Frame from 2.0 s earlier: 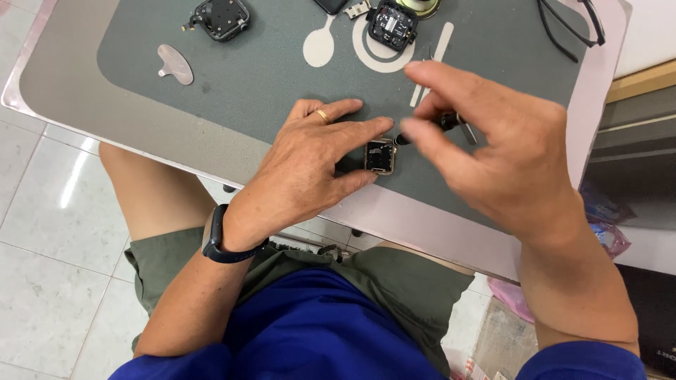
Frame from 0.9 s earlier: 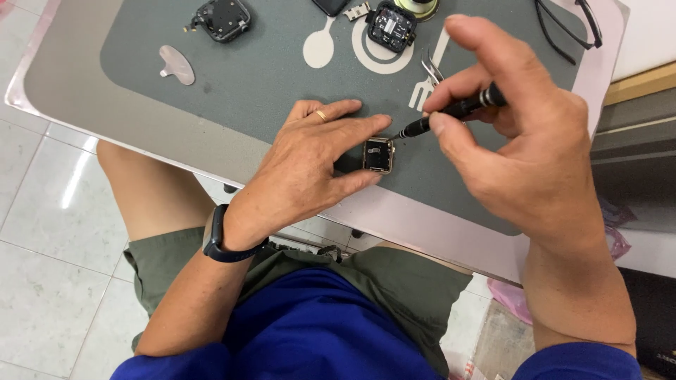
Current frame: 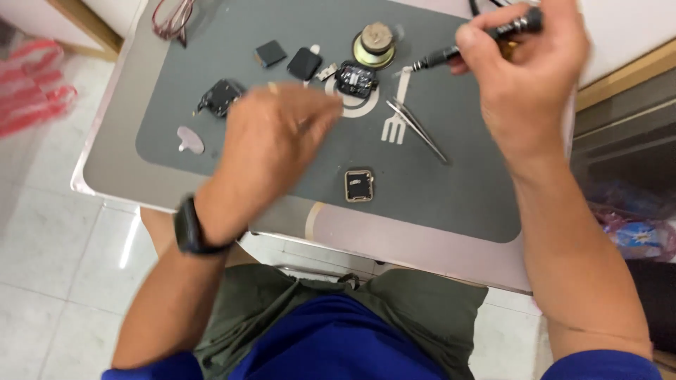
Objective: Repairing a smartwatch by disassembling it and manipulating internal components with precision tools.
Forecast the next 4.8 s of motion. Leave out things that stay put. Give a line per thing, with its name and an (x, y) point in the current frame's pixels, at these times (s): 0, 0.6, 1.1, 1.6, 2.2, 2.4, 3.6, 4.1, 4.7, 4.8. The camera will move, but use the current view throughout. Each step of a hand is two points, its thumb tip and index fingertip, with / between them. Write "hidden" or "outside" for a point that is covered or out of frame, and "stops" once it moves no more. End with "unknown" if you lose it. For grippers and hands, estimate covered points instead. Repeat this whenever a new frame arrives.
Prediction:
black precision screwdriver: (465, 47) (487, 31) (484, 37) (428, 97) (389, 164) (386, 163) (382, 168) (381, 168) hidden hidden
left hand: (336, 111)/(336, 108) (372, 26)/(377, 31) (333, 6)/(302, 37) (360, 211)/(347, 171) (357, 203)/(350, 165) (356, 203)/(349, 166) (356, 204)/(350, 170) stops
right hand: (465, 27)/(492, 5) (477, 20)/outside (477, 27)/outside (414, 71)/(435, 20) (380, 139)/(371, 124) (379, 138)/(370, 123) (374, 142)/(359, 132) (369, 146)/(359, 132) (337, 168)/(342, 165) (339, 151)/(335, 166)

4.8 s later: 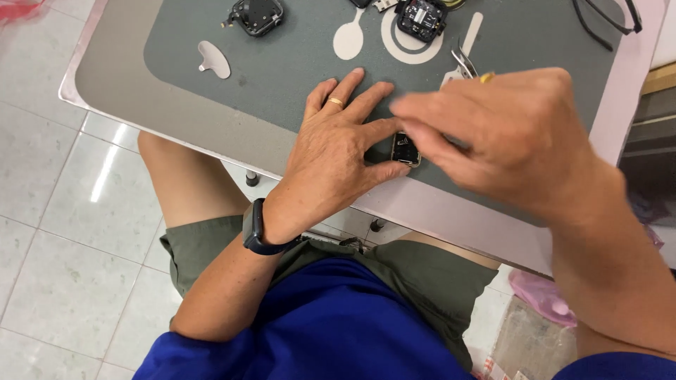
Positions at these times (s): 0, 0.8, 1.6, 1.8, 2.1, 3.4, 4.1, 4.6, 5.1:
right hand: (416, 101)/(410, 118) (433, 118)/(387, 98) (413, 100)/(407, 82) (436, 114)/(399, 91) (433, 120)/(405, 77) (428, 103)/(417, 76) (438, 111)/(409, 78) (430, 107)/(402, 92) (441, 110)/(410, 82)

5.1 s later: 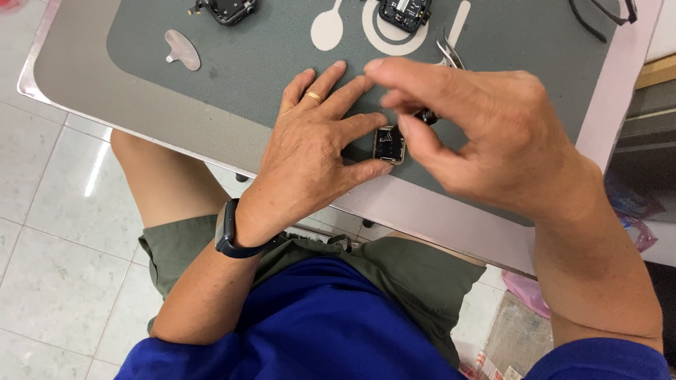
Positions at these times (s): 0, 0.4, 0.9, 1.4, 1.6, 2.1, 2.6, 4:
black precision screwdriver: (425, 116) (422, 123) (430, 116) (419, 127) (427, 120) (419, 130) hidden hidden
right hand: (418, 106)/(380, 75) (414, 114)/(372, 91) (404, 100)/(391, 76) (413, 113)/(374, 92) (406, 100)/(387, 80) (398, 120)/(377, 96) (409, 128)/(381, 107) (397, 135)/(363, 128)

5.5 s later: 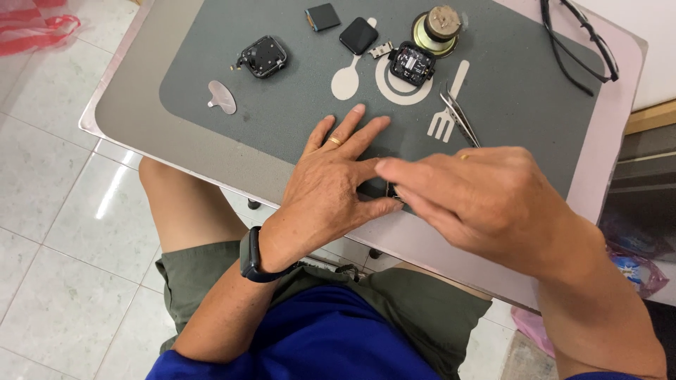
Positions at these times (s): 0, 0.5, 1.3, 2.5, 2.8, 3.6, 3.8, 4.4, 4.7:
black precision screwdriver: hidden hidden (431, 172) (434, 169) (435, 169) (451, 156) hidden hidden hidden
open gold smartwatch case: (395, 189) (399, 191) (398, 190) (406, 187) (408, 188) (414, 192) (414, 192) (393, 189) hidden
right hand: (404, 178)/(391, 170) (423, 181)/(378, 171) (404, 155)/(399, 147) (416, 167)/(389, 145) (414, 155)/(400, 139) (418, 157)/(412, 123) (413, 167)/(388, 142) (408, 147)/(391, 141) (416, 156)/(377, 155)

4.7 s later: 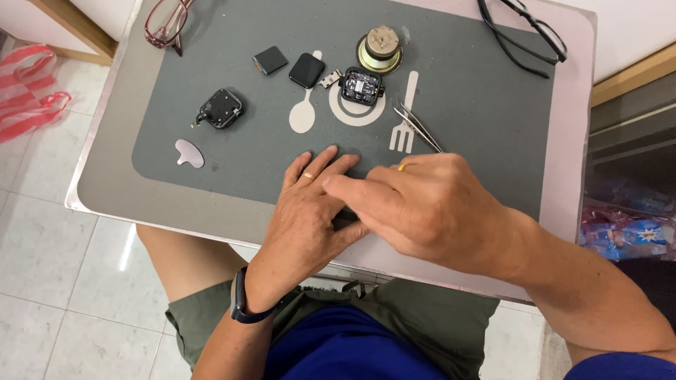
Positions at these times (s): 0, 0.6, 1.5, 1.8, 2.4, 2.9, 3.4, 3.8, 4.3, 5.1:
left hand: (375, 220)/(361, 177) (371, 219)/(365, 187) (374, 225)/(372, 186) (374, 222)/(370, 184) (373, 223)/(364, 192) (374, 223)/(368, 186) (374, 224)/(369, 186) (376, 222)/(367, 176) (364, 216)/(370, 185) (375, 226)/(372, 181)
right hand: (366, 184)/(329, 190) (368, 184)/(330, 197) (337, 283)/(339, 148) (362, 195)/(377, 191) (370, 179)/(332, 168) (351, 200)/(342, 163) (368, 177)/(360, 173) (369, 190)/(320, 194) (334, 219)/(362, 193) (363, 171)/(342, 148)

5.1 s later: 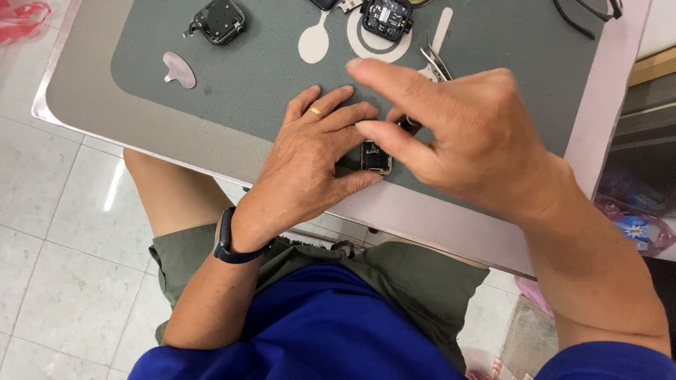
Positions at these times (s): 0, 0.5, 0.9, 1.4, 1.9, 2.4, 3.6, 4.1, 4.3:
right hand: (379, 109)/(361, 74) (375, 132)/(337, 111) (383, 120)/(341, 116) (391, 133)/(338, 128) (373, 123)/(350, 106) (380, 142)/(341, 133) (382, 140)/(346, 139) (367, 146)/(350, 140) (387, 143)/(346, 133)

